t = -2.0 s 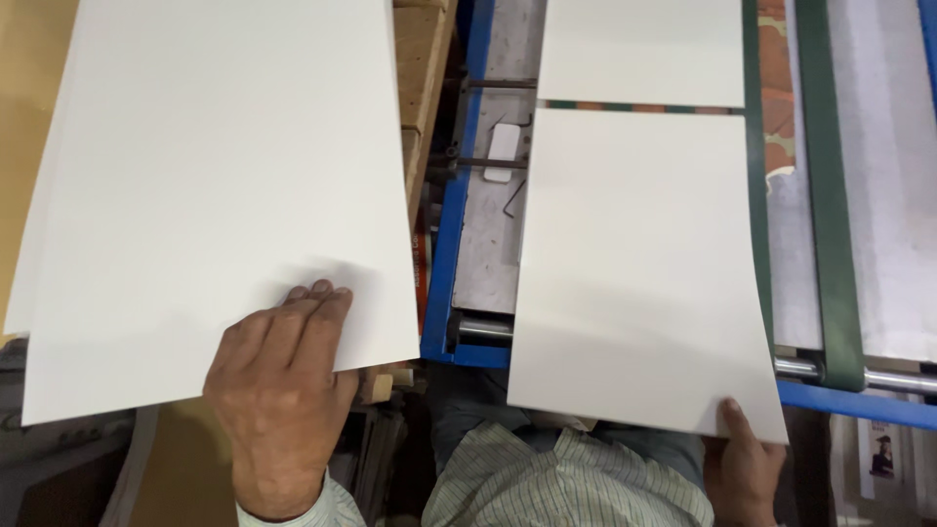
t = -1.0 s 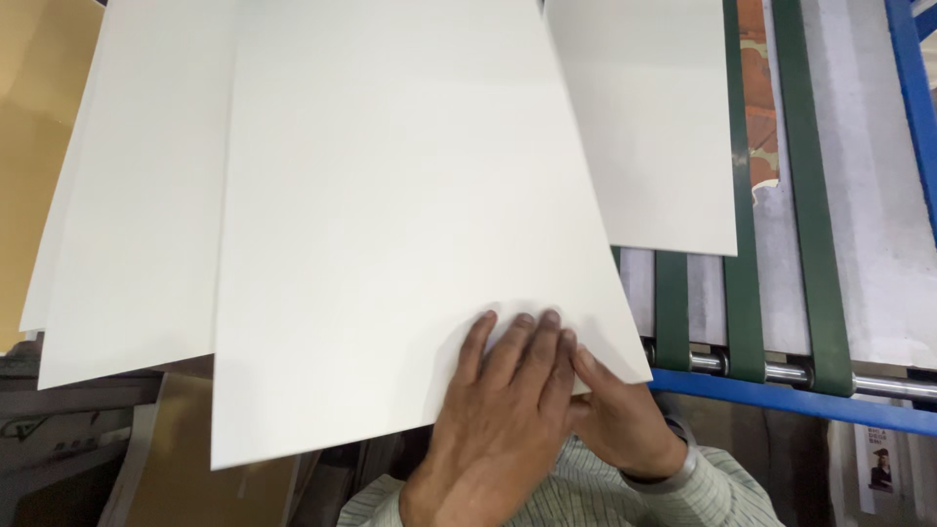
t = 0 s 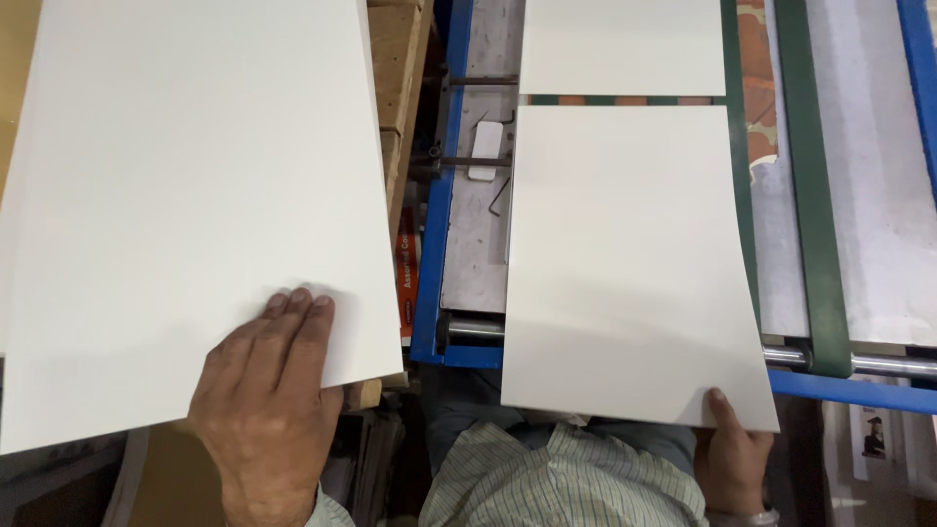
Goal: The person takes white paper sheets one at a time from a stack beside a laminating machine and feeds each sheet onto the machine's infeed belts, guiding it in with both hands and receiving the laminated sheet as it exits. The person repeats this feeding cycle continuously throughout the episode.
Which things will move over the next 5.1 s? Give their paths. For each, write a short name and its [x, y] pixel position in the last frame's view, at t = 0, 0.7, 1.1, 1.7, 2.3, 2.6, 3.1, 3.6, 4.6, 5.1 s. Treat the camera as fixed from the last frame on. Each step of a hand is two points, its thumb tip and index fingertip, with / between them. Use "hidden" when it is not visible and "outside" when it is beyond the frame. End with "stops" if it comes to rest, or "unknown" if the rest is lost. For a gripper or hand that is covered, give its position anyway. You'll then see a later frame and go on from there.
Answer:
white paper sheet: [630, 256] [637, 132] [637, 132] [637, 132] [637, 132] hidden hidden hidden hidden hidden
white paper sheet: [198, 190] [207, 187] [444, 188] [640, 244] [631, 201] [628, 160] [628, 160] [628, 160] hidden hidden
white paper sheet: hidden hidden [135, 190] [206, 193] [205, 186] [198, 184] [442, 204] [649, 235] [611, 45] [611, 45]
white paper sheet: hidden hidden hidden hidden hidden hidden [144, 184] [206, 175] [193, 192] [458, 197]
left hand: [330, 335]/[324, 301] [292, 351]/[300, 285] [507, 388]/[472, 322] [345, 350]/[324, 303] [346, 351]/[328, 295] [306, 344]/[305, 286] [534, 394]/[499, 316] [330, 321]/[336, 288] [296, 328]/[300, 276] [495, 379]/[474, 320]
right hand: [716, 394]/[722, 376] [623, 327]/[596, 312] [615, 310]/[603, 281] [729, 374]/[740, 351] [699, 313]/[699, 298] [653, 319]/[628, 314] [624, 317]/[616, 287] [738, 356]/[749, 331] [634, 327]/[609, 319] [647, 295]/[635, 273]

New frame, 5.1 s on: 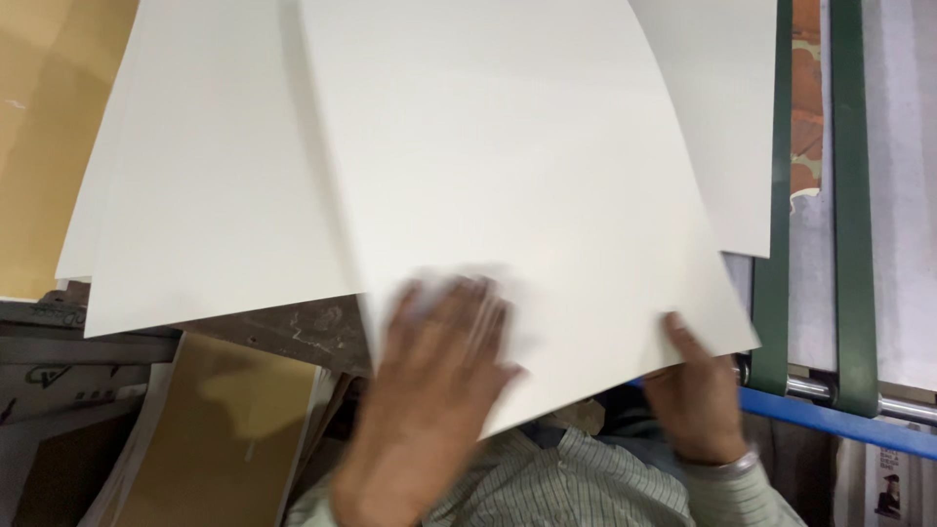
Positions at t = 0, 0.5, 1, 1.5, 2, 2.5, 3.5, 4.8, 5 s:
white paper sheet: [512, 183] [690, 256] [667, 253] [671, 44] [671, 44] [671, 44] [671, 44] hidden hidden
white paper sheet: [220, 154] [282, 141] [286, 159] [277, 169] [487, 187] [710, 231] [673, 75] stops
white paper sheet: hidden hidden hidden hidden [206, 174] [276, 158] [267, 175] [665, 284] [663, 272]
left hand: [516, 372]/[502, 312] [391, 290]/[395, 255] [391, 336]/[388, 289] [353, 328]/[350, 268] [600, 407]/[577, 328] [392, 290]/[384, 257] [359, 334]/[358, 276] [396, 329]/[372, 278] [403, 325]/[374, 275]
right hand: [672, 314]/[660, 292] [757, 386]/[775, 365] [719, 394]/[732, 374] [688, 350]/[662, 340] [643, 326]/[627, 296] [773, 359]/[791, 336] [679, 340]/[658, 331] [753, 442]/[764, 424] [742, 419]/[750, 402]

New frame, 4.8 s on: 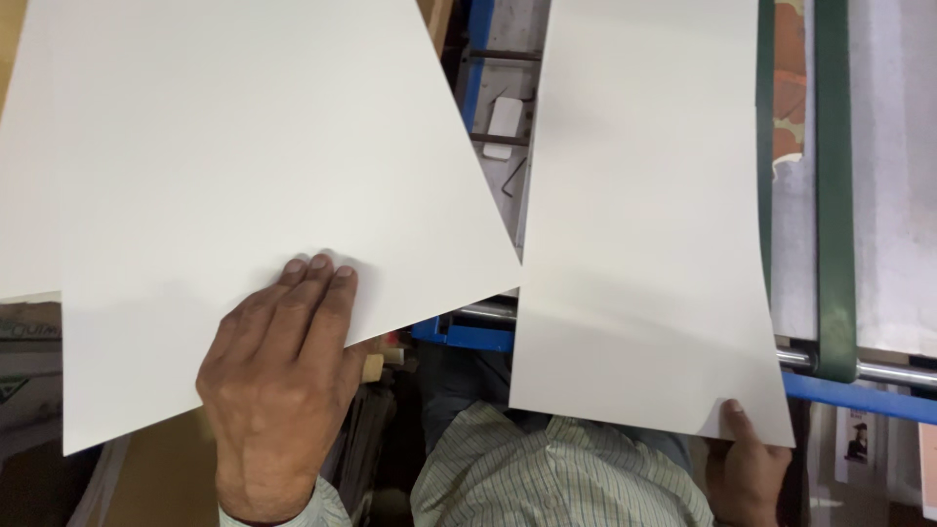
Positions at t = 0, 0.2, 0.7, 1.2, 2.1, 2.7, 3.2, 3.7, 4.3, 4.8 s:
white paper sheet: [647, 256] [645, 245] [651, 155] [651, 155] [651, 155] hidden hidden hidden hidden hidden
white paper sheet: [263, 161] [266, 162] [205, 159] [478, 173] [644, 261] [647, 156] outside stops
white paper sheet: hidden hidden hidden [153, 153] [209, 155] [212, 145] [375, 181] [653, 161] [639, 232] [642, 153]
white paper sheet: hidden hidden hidden hidden hidden hidden [91, 131] [203, 124] [209, 134] [205, 140]
left hand: [372, 326]/[342, 275] [380, 321]/[344, 271] [287, 304]/[285, 248] [554, 373]/[527, 292] [347, 286]/[346, 280] [342, 329]/[327, 269] [547, 391]/[529, 297] [366, 293]/[328, 233] [341, 302]/[325, 269] [321, 303]/[313, 252]
right hand: [734, 406]/[744, 387] [724, 385]/[731, 367] [654, 310]/[632, 302] [663, 268]/[655, 229] [706, 400]/[724, 380] [690, 291]/[666, 289] [571, 345]/[549, 294] [733, 293]/[742, 279] [708, 367]/[717, 349] [654, 317]/[632, 310]

